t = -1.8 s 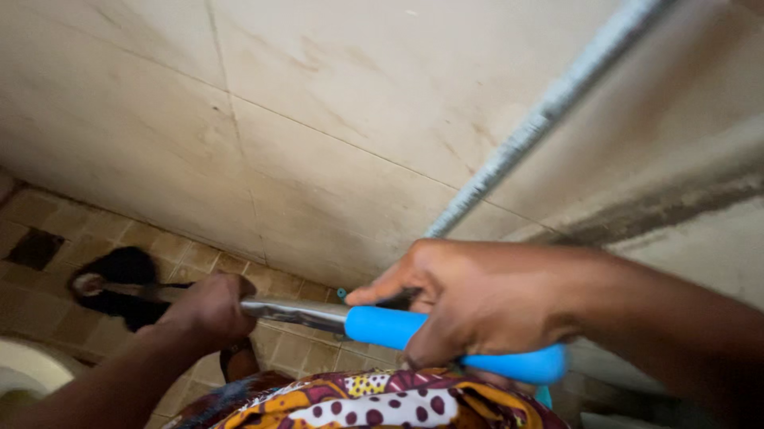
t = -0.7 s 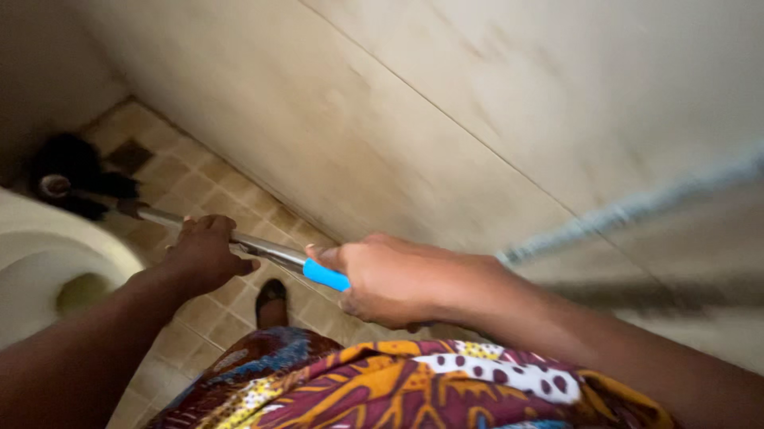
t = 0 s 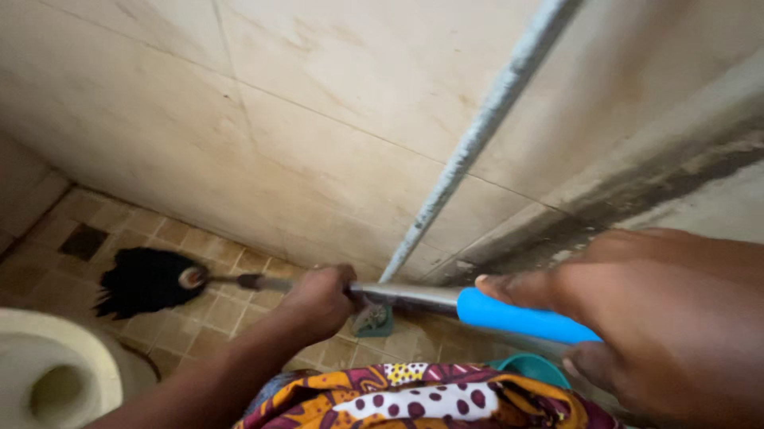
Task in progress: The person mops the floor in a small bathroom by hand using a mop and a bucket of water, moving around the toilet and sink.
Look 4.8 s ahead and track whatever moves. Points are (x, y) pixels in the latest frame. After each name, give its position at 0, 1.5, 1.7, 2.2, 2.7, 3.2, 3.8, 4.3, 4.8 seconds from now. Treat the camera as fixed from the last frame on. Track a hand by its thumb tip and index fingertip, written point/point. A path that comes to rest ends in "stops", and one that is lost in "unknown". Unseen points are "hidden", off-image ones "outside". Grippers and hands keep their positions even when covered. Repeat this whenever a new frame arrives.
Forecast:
black string mop with blue grip: (364, 292) (213, 181) (212, 199) (269, 273) outside outside outside outside outside
left hand: (362, 301)/(347, 291) (217, 210)/(196, 194) (220, 219)/(200, 200) (278, 267)/(251, 249) (388, 420)/(371, 399) outside outside outside outside
right hand: (556, 353)/(490, 295) (308, 175)/(293, 181) (318, 224)/(286, 219) (396, 358)/(356, 311) outside outside outside outside outside

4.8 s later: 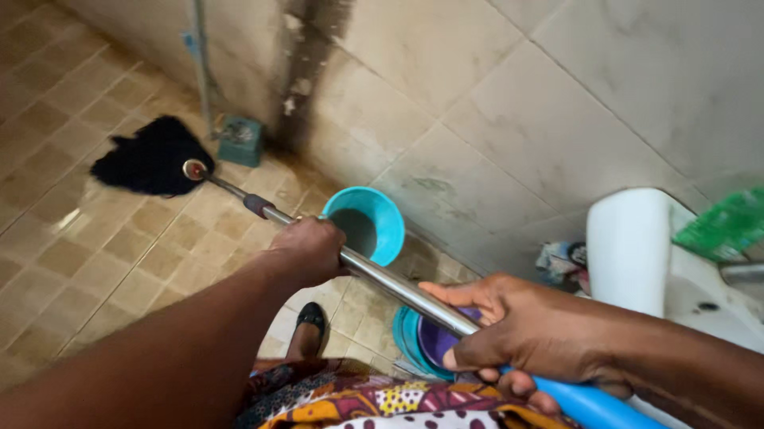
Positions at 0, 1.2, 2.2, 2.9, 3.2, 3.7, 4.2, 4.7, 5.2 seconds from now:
black string mop with blue grip: (352, 260) (290, 283) (172, 314) (415, 275) (433, 348) outside outside (468, 380) (459, 427)
left hand: (355, 275)/(329, 257) (285, 289)/(277, 286) (183, 318)/(163, 317) (391, 270)/(380, 266) (429, 350)/(408, 331) (174, 410)/(165, 404) (226, 394)/(226, 393) (443, 354)/(426, 341) (443, 408)/(418, 386)
right hand: (454, 360)/(419, 289) (417, 371)/(369, 295) (266, 364)/(232, 318) (573, 378)/(518, 298) outside/(572, 412) outside outside outside outside

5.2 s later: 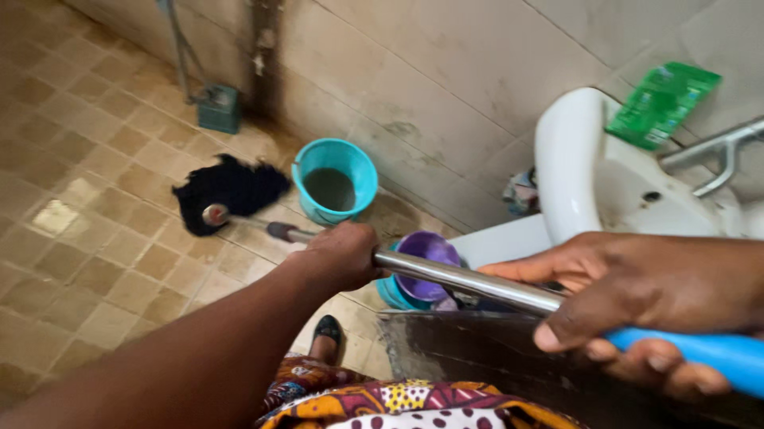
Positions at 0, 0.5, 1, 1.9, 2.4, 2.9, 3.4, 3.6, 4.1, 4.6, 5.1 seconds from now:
black string mop with blue grip: (388, 260) (136, 293) (302, 262) (273, 270) (65, 254) (289, 249) (319, 200) (294, 158) (358, 139) (218, 247) (85, 258)
left hand: (388, 275)/(367, 262) (161, 297)/(139, 293) (298, 267)/(292, 261) (285, 285)/(273, 274) (97, 265)/(87, 260) (301, 279)/(276, 259) (309, 221)/(309, 213) (281, 173)/(286, 170) (365, 166)/(347, 160) (231, 265)/(221, 263) (123, 265)/(101, 265)
right hand: (549, 348)/(480, 289) (216, 352)/(182, 317) (419, 330)/(368, 269) (421, 318)/(369, 292) (125, 294)/(133, 281) (429, 231)/(353, 233) (483, 144)/(406, 138) (455, 126)/(384, 107) (524, 146)/(459, 127) (311, 205)/(299, 229) (180, 242)/(136, 223)

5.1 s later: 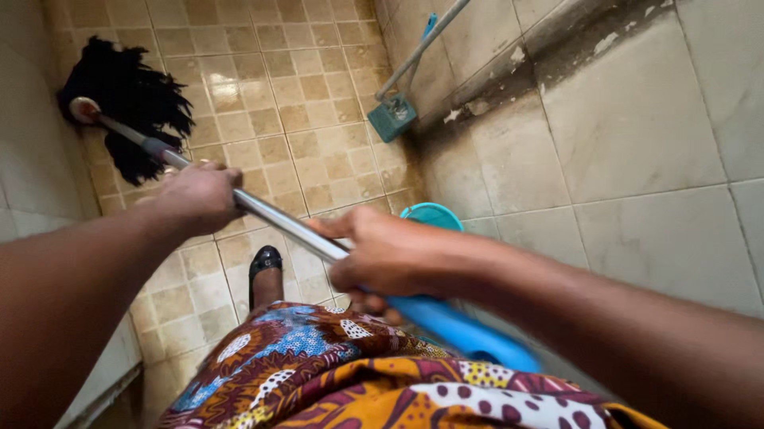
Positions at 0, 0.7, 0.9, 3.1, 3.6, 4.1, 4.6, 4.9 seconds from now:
black string mop with blue grip: (248, 201) (420, 316) (492, 304) (586, 259) (462, 338) (505, 291) (486, 133) (431, 143)
left hand: (252, 211)/(239, 195) (396, 325)/(384, 310) (460, 305)/(443, 299) (589, 273)/(555, 263) (437, 334)/(412, 327) (446, 277)/(440, 274) (450, 143)/(440, 126) (415, 163)/(402, 140)
right hand: (340, 282)/(313, 222) (620, 387)/(536, 334) (749, 357)/(618, 295) outside (683, 407)/(574, 340) (760, 363)/(654, 296) (663, 244)/(620, 161) (549, 252)/(502, 172)

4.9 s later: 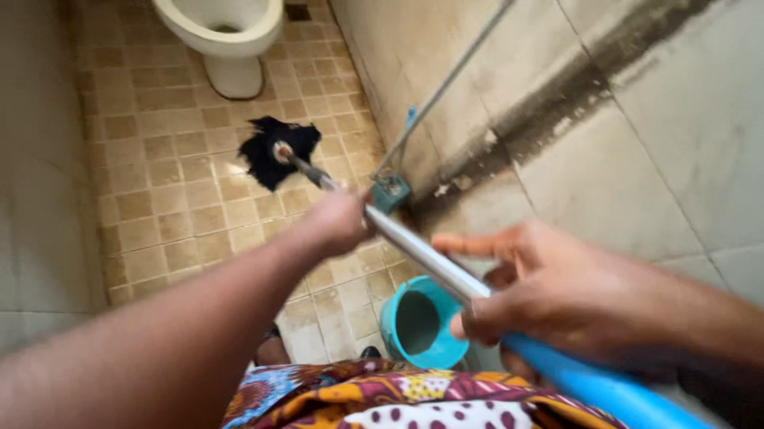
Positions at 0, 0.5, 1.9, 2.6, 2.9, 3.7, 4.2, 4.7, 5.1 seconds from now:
black string mop with blue grip: (377, 219) (397, 189) (415, 137) (413, 149) (411, 150) (407, 153) (411, 150) (425, 144) (451, 150)
left hand: (380, 232)/(368, 212) (417, 207)/(403, 188) (441, 166)/(420, 161) (435, 178)/(418, 166) (435, 180)/(421, 166) (433, 184)/(419, 170) (439, 178)/(422, 165) (440, 169)/(427, 164) (452, 173)/(442, 169)
right hand: (443, 323)/(419, 248) (425, 184)/(404, 198) (432, 123)/(431, 138) (431, 141)/(436, 141) (424, 145)/(431, 148) (420, 150)/(424, 155) (423, 148)/(435, 146) (458, 122)/(451, 136) (498, 119)/(469, 143)

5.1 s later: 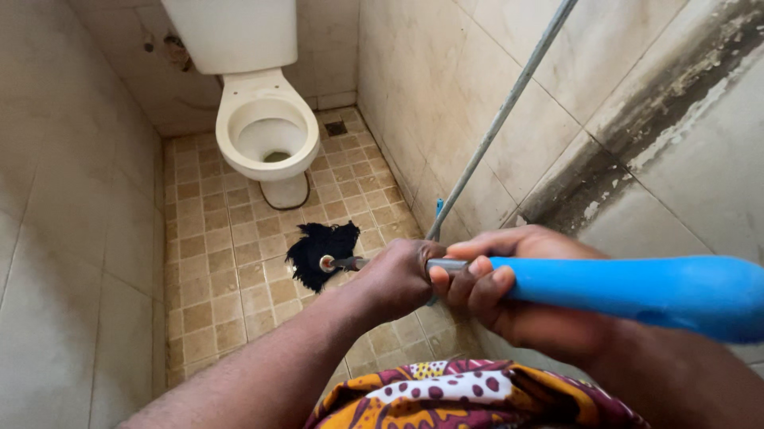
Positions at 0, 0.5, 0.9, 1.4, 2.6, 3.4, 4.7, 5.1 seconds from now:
black string mop with blue grip: (437, 266) (485, 291) (476, 312) (371, 244) (226, 118) (191, 74) (245, 110) (194, 73)
left hand: (448, 279)/(440, 274) (478, 304)/(476, 304) (464, 327)/(456, 321) (367, 265)/(359, 258) (228, 137)/(232, 138) (194, 96)/(201, 99) (249, 140)/(250, 141) (205, 103)/(207, 105)
right hand: (465, 243)/(440, 270) (590, 290)/(570, 312) (560, 336)/(550, 341) (406, 251)/(402, 248) (225, 103)/(225, 109) (178, 54)/(184, 68) (247, 71)/(251, 90) (181, 44)/(182, 51)

